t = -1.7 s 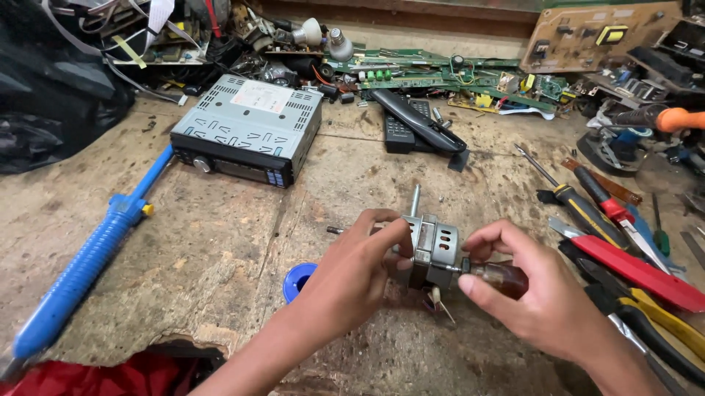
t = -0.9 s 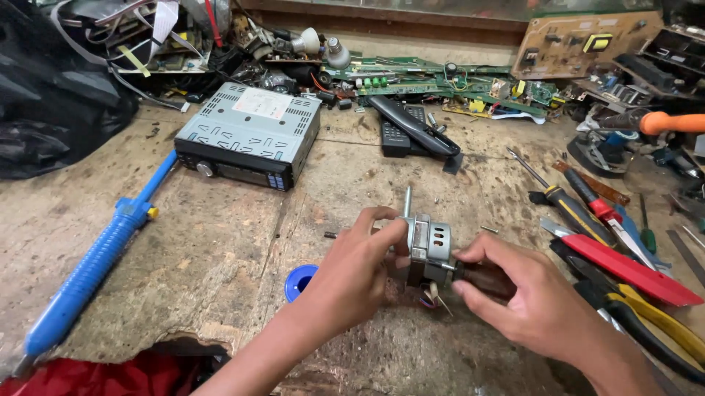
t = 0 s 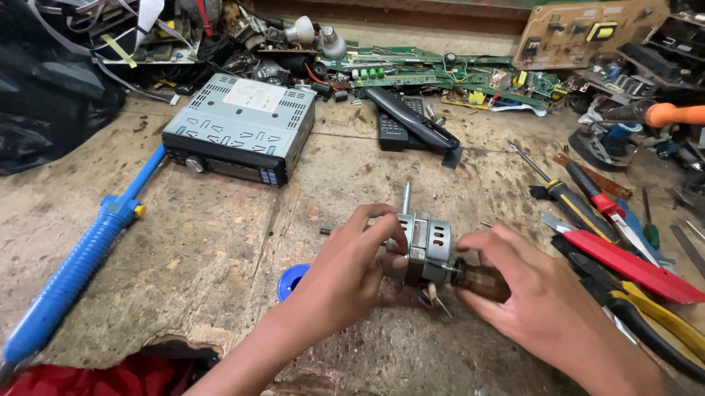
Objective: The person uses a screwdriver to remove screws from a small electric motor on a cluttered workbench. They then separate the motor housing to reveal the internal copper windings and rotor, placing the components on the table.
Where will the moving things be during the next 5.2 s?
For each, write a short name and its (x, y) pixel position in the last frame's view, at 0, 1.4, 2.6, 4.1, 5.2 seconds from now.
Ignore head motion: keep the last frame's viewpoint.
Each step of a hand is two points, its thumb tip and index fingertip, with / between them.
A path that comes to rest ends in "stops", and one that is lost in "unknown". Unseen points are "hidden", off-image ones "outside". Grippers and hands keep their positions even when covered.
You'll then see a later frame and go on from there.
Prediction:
left hand: (370, 263)/(395, 253) (397, 255)/(394, 253) (396, 266)/(399, 250) stops

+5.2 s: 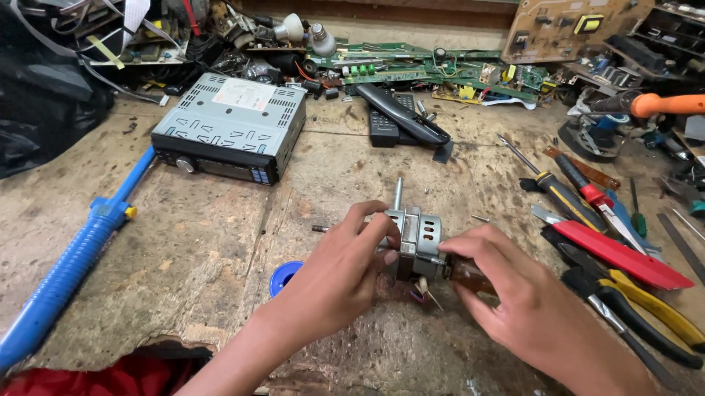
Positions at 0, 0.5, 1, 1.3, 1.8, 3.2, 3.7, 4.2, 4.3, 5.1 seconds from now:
small silver electric motor: (411, 245) (410, 245) (411, 244) (411, 242) (412, 244) (407, 245) (407, 245) (415, 243) (410, 240) (440, 272)
stubby brown-handled screwdriver: (469, 273) (466, 273) (478, 283) (455, 283) (509, 255) (558, 218) (558, 214) (500, 233) (505, 236) (498, 256)
long silver screw: (433, 259) (432, 259) (444, 251) (452, 247) (464, 239) (492, 212) stops
left hand: (381, 260)/(390, 249) (381, 255)/(382, 248) (385, 253)/(388, 262) (386, 254)/(385, 257) (398, 261)/(389, 258) (428, 179)/(440, 176) (451, 226)/(433, 199) (456, 245)/(395, 217) (436, 245)/(401, 257) (430, 291)/(373, 185)
right hand: (457, 298)/(441, 252) (455, 299)/(440, 255) (437, 289)/(448, 263) (421, 289)/(426, 257) (471, 246)/(480, 241) (534, 222)/(533, 207) (541, 214)/(542, 194) (487, 243)/(472, 212) (487, 241)/(473, 219) (462, 291)/(451, 229)

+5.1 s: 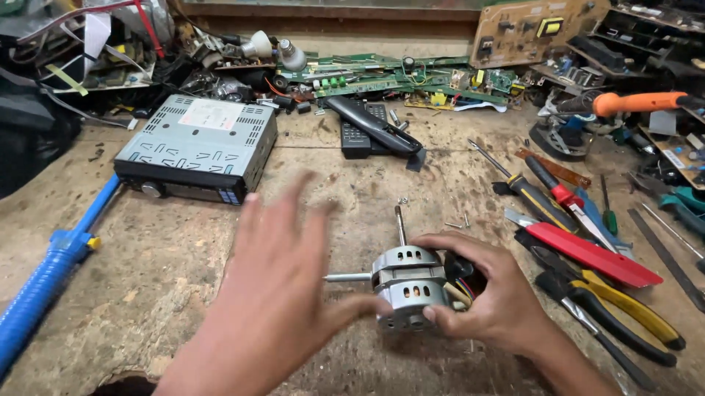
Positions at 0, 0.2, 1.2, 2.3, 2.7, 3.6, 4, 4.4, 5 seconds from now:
stubby brown-handled screwdriver: (459, 270) (442, 280) (482, 263) (476, 304) (472, 320) (475, 321) (468, 323) (451, 330) (469, 324)
left hand: (391, 312)/(327, 205) (407, 354)/(395, 264) (412, 342)/(391, 254) (375, 316)/(371, 299) (374, 308)/(374, 304) (372, 310)/(385, 247) (377, 310)/(385, 249) (370, 306)/(391, 250) (384, 308)/(394, 256)
right hand: (423, 310)/(415, 243) (416, 327)/(400, 250) (447, 271)/(435, 246) (463, 325)/(438, 290) (457, 335)/(447, 313) (447, 334)/(445, 315) (441, 336)/(462, 322) (442, 351)/(440, 324) (436, 329)/(441, 320)

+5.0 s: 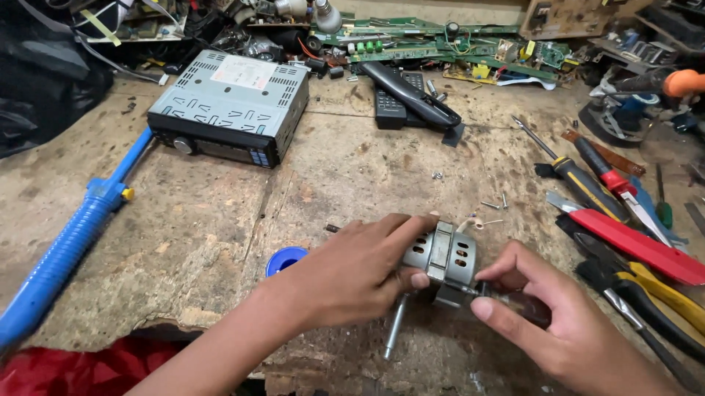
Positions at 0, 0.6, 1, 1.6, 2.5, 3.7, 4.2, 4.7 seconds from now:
stubby brown-handled screwdriver: (513, 303) (496, 307) (512, 313) (515, 307) (517, 310) (512, 301) (510, 296) (511, 305)
left hand: (430, 275)/(441, 226) (439, 280)/(445, 231) (437, 284)/(441, 228) (431, 284)/(439, 230) (434, 286)/(439, 226) (418, 283)/(424, 246) (417, 285)/(415, 275) (419, 283)/(417, 273)
right hand: (478, 305)/(482, 296) (480, 319)/(488, 298) (480, 323)/(487, 292) (483, 320)/(479, 297) (486, 332)/(492, 298) (497, 326)/(493, 282) (492, 317)/(485, 285) (504, 326)/(485, 285)

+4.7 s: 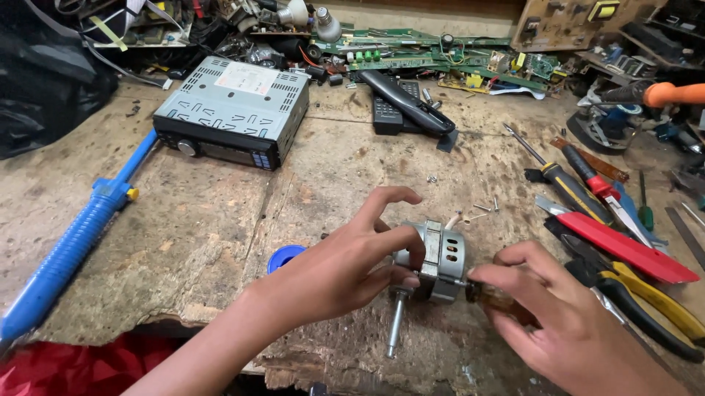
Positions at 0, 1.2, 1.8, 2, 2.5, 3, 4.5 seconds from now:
right hand: (493, 319)/(475, 281) (484, 325)/(479, 278) (487, 323)/(486, 287) (486, 325)/(478, 286) (488, 336)/(484, 290) (480, 328)/(472, 266) (479, 320)/(466, 284)

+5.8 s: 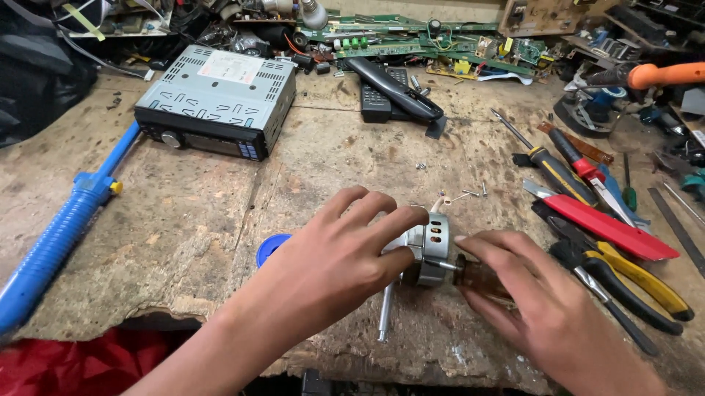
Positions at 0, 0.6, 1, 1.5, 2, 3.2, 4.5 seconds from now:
stubby brown-handled screwdriver: (483, 277) (488, 279) (492, 294) (475, 282) (568, 233) (551, 166) (550, 193)
long silver screw: (444, 264) (445, 258) (469, 244) (495, 229) (519, 215) (486, 178) hidden
left hand: (387, 267)/(402, 260) (392, 259)/(388, 257) (389, 262)/(389, 265) (400, 264)/(390, 267) (408, 261)/(396, 247) (402, 146)/(424, 159) (416, 280)/(427, 204)
right hand: (468, 300)/(461, 242) (465, 294)/(471, 248) (458, 312)/(464, 269) (432, 287)/(439, 263) (529, 230)/(536, 232) (523, 169)/(522, 165) (427, 282)/(427, 177)

